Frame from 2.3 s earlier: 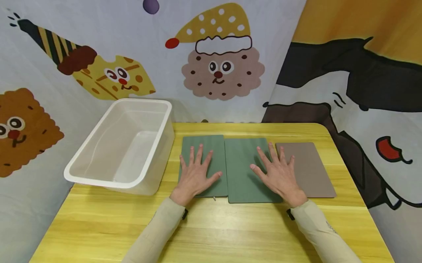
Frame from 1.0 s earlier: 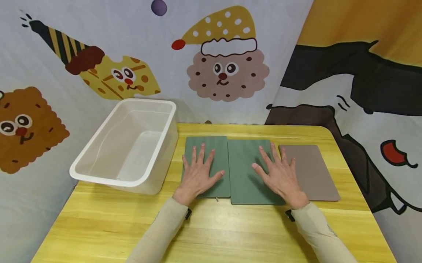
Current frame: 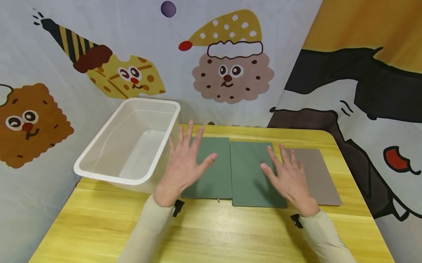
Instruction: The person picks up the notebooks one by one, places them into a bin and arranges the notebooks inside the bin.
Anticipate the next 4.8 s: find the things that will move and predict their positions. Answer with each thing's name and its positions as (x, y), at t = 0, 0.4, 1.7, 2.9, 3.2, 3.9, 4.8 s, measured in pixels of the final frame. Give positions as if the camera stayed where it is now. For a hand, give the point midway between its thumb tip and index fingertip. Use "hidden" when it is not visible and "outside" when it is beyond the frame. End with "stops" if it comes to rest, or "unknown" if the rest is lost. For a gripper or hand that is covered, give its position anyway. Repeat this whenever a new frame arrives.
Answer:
taupe notebook: (312, 176) (312, 176) (312, 176) (312, 176) (312, 176) (313, 171) (299, 158)
left hand: (210, 139) (173, 132) (96, 142) (105, 145) stops
right hand: (267, 157) (278, 158) (313, 165) (322, 168) (324, 166) (325, 162) (318, 148)

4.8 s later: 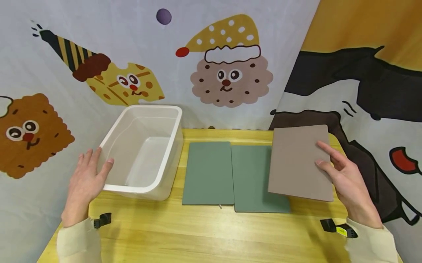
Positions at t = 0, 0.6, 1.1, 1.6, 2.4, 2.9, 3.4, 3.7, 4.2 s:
taupe notebook: (301, 162) (261, 155) (201, 157) (153, 145) (137, 152) (155, 162) stops
right hand: (320, 151) (279, 142) (220, 139) (172, 127) (144, 136) (153, 132) (224, 142) (258, 154) (271, 168)

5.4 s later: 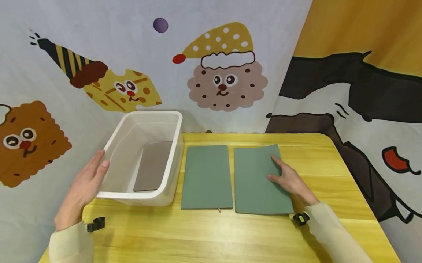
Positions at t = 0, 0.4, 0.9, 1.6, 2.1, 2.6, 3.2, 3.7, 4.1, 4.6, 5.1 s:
large green notebook: (260, 179) (261, 177) (263, 174) (265, 167) (261, 164) (245, 157) (209, 152) (173, 144) (156, 145) (147, 149) (135, 152)
right hand: (271, 165) (275, 161) (278, 156) (284, 149) (282, 144) (270, 135) (236, 129) (200, 122) (179, 123) (163, 127) (149, 132)

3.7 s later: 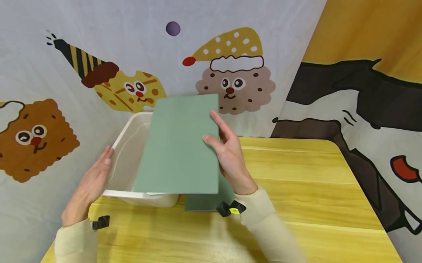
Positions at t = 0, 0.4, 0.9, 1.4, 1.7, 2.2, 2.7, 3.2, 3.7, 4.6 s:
large green notebook: (182, 144) (166, 145) (155, 150) (142, 154) (152, 165) stops
green notebook with ribbon bookmark: (206, 202) (206, 202) (206, 202) (206, 202) (206, 202) (206, 202) (206, 202) (202, 178) (199, 175) (213, 164)
right hand: (209, 124) (187, 123) (172, 128) (157, 132) (169, 130) (227, 152) (229, 172) (229, 166) (222, 162) (236, 156)

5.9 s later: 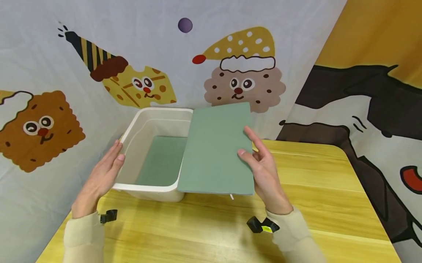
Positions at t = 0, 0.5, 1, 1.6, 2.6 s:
green notebook with ribbon bookmark: (218, 150) (196, 143) (179, 139) (167, 140) (153, 147)
right hand: (243, 138) (220, 131) (201, 126) (187, 125) (165, 132)

